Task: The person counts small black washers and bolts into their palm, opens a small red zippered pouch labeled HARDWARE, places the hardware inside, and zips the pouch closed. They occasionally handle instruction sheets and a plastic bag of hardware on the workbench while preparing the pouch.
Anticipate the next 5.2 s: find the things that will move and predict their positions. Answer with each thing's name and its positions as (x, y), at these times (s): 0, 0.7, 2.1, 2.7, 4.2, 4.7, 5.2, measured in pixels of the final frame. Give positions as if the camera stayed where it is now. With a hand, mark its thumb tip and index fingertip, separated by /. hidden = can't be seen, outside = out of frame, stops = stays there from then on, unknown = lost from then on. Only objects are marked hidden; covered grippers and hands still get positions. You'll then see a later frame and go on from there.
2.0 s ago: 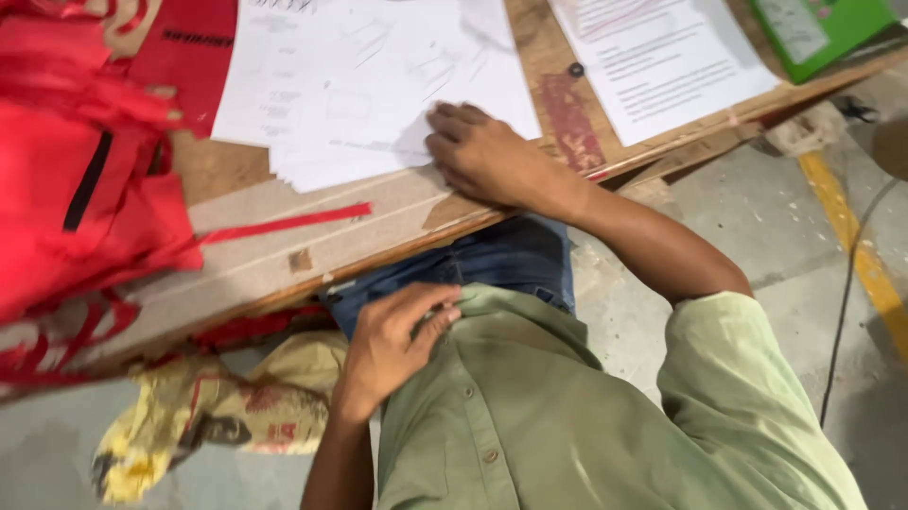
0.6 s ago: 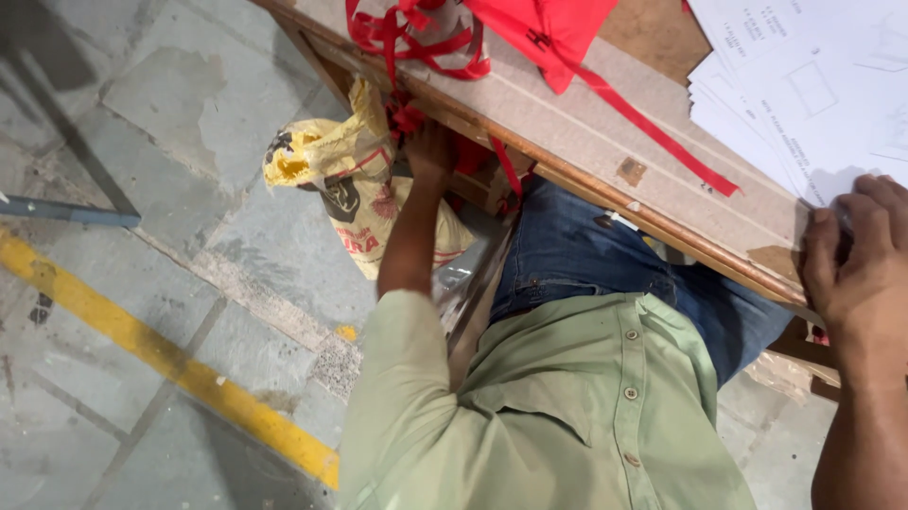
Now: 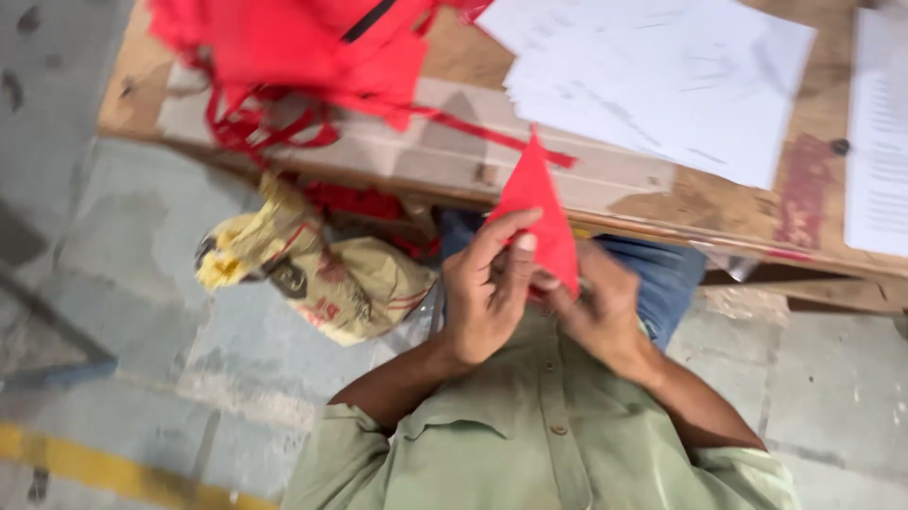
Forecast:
red zippered HARDWARE pouch: (536, 213) (596, 151) (628, 160) (612, 163) (606, 91) (608, 105) (602, 103)
left hand: (528, 247)/(533, 218) (590, 214)/(600, 179) (668, 232)/(675, 210) (641, 245)/(649, 208) (550, 154)/(553, 132) (613, 168)/(617, 135) (613, 145)/(610, 139)
right hand: (546, 295)/(547, 247) (615, 238)/(634, 214) (645, 242)/(734, 195) (654, 235)/(646, 225) unknown

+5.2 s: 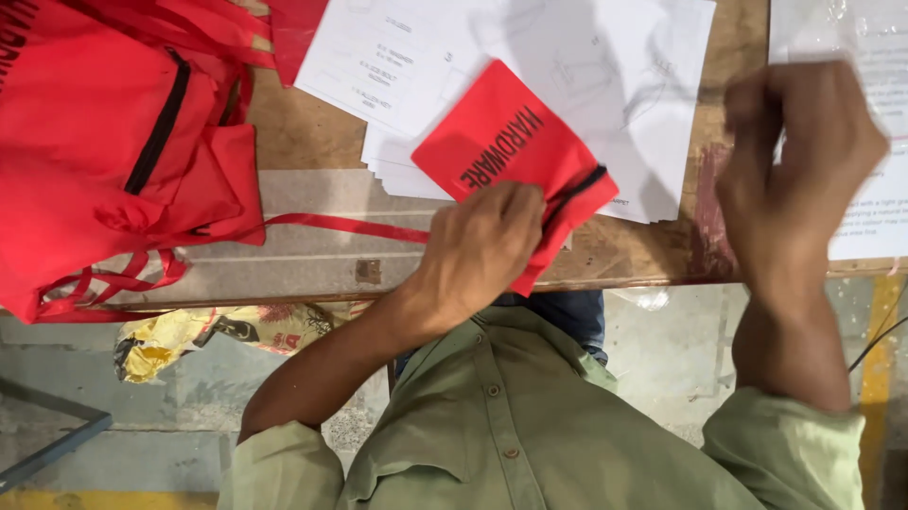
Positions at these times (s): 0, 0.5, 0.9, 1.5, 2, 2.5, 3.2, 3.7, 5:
red zippered HARDWARE pouch: (514, 167) (523, 169) (526, 176) (499, 173) (499, 156) (487, 160) (514, 162) (490, 164) (518, 155)
black Allen key: (731, 96) (604, 208) (613, 188) hidden hidden hidden hidden hidden hidden
left hand: (535, 220)/(530, 213) (573, 203)/(560, 202) (584, 207)/(573, 209) (588, 230)/(589, 184) (553, 207)/(560, 188) (556, 206)/(562, 190) (539, 204)/(540, 187) (536, 208)/(539, 185) (572, 203)/(575, 185)
right hand: (766, 107)/(740, 104) (655, 221)/(651, 211) (667, 203)/(666, 197) (600, 221)/(590, 194) (562, 202)/(574, 195) (581, 183)/(596, 173) outside (569, 74)/(559, 36) outside

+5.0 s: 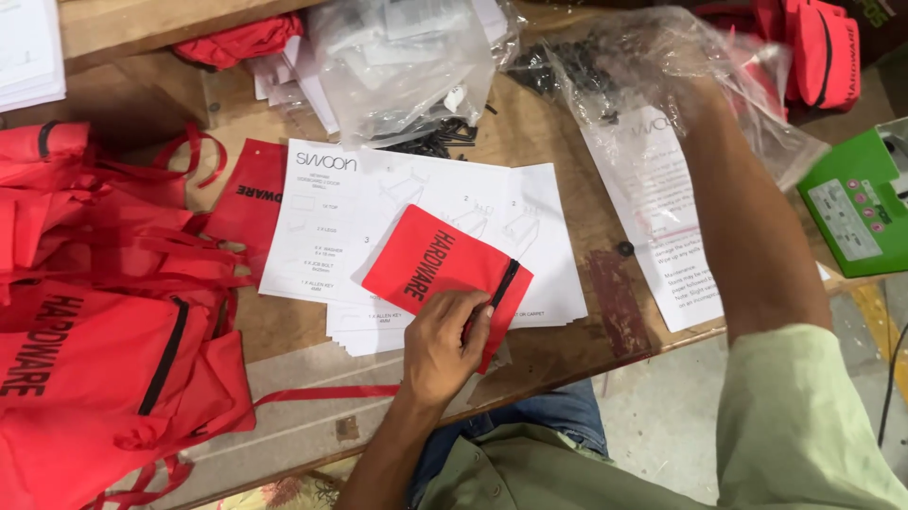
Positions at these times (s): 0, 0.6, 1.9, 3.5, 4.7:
red zippered HARDWARE pouch: (447, 276) (417, 293) stops
bunch of black bolts: hidden (651, 161) (454, 287) (465, 285) (464, 290)
left hand: (486, 309)/(482, 295) (480, 276)/(497, 270) (405, 281)/(459, 249) (430, 264)/(476, 234) (419, 269)/(467, 238)
right hand: (646, 36)/(619, 38) (672, 163)/(673, 172) (559, 208)/(485, 219) unknown

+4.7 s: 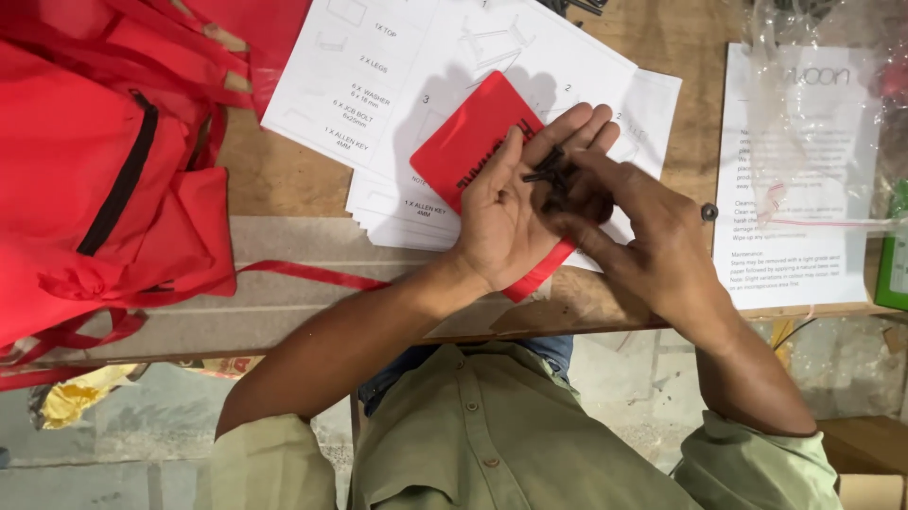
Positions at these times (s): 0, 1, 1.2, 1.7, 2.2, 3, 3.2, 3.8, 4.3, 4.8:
red zippered HARDWARE pouch: (485, 163) (485, 163) (485, 163) (485, 163) (485, 163) (485, 163) (485, 163) (485, 163) (493, 144) (508, 135)
bunch of black bolts: (553, 177) (555, 188) (555, 189) (550, 189) (542, 190) (554, 186) (550, 185) (607, 195) (606, 216) (572, 213)
left hand: (506, 129)/(585, 111) (508, 135)/(586, 117) (508, 134)/(586, 117) (504, 132)/(585, 114) (501, 135)/(580, 117) (519, 129)/(595, 109) (521, 128)/(597, 106) (619, 179)/(655, 118) (553, 209)/(553, 153) (574, 208)/(596, 176)
right hand: (567, 223)/(578, 156) (574, 211)/(578, 190) (581, 216)/(579, 202) (560, 236)/(567, 191) (545, 241)/(565, 178) (556, 225)/(599, 151) (597, 211)/(641, 161) (618, 162)/(576, 144) (636, 195)/(599, 182) (598, 191)/(572, 181)

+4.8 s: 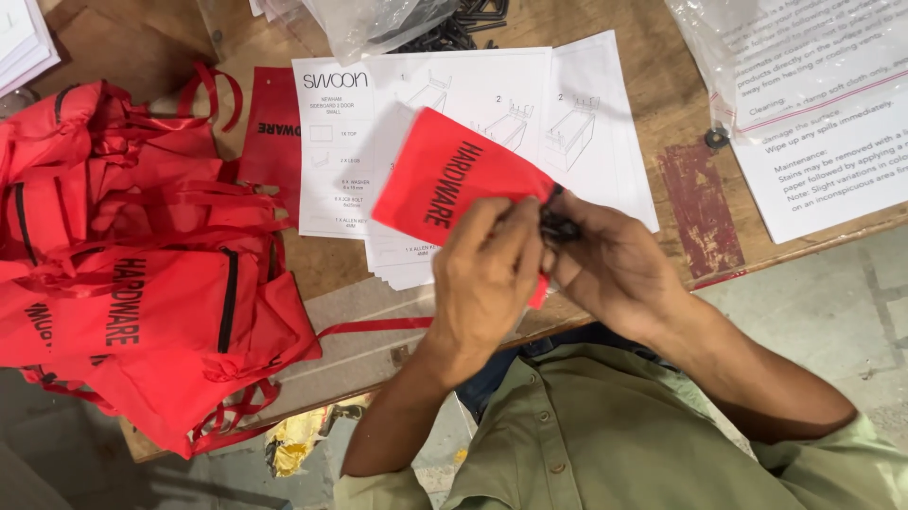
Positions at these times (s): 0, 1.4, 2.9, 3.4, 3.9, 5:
red zippered HARDWARE pouch: (461, 191) (538, 207) (558, 188) (553, 157) (577, 144) (577, 144)
left hand: (529, 227)/(527, 195) (597, 230)/(587, 208) (605, 204)/(598, 202) (637, 155)/(637, 137) (476, 101)/(528, 70) (503, 106)/(560, 73)
right hand: (573, 198)/(545, 200) outside unknown

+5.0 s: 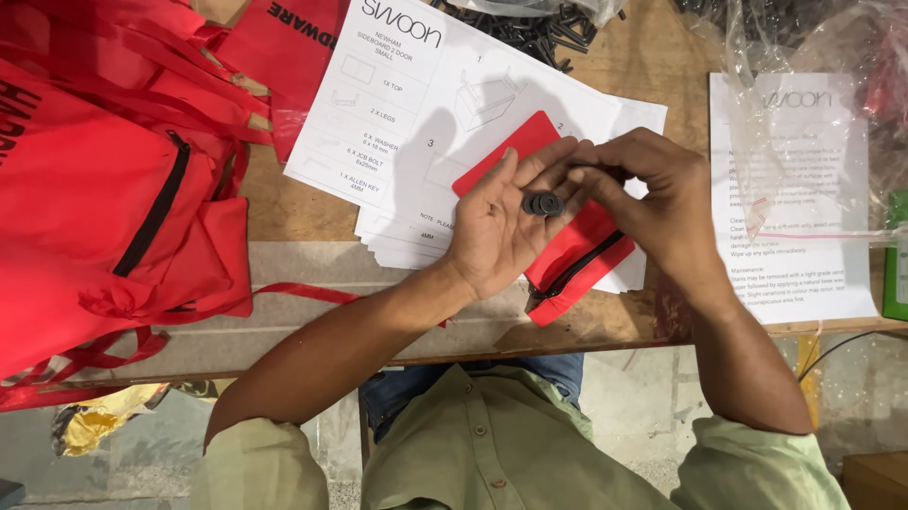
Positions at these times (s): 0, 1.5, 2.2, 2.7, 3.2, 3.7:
right hand: (578, 178)/(572, 153) (699, 226)/(701, 204) (576, 227)/(570, 195) (585, 227)/(585, 195) (575, 230)/(572, 203) (592, 206)/(598, 177)

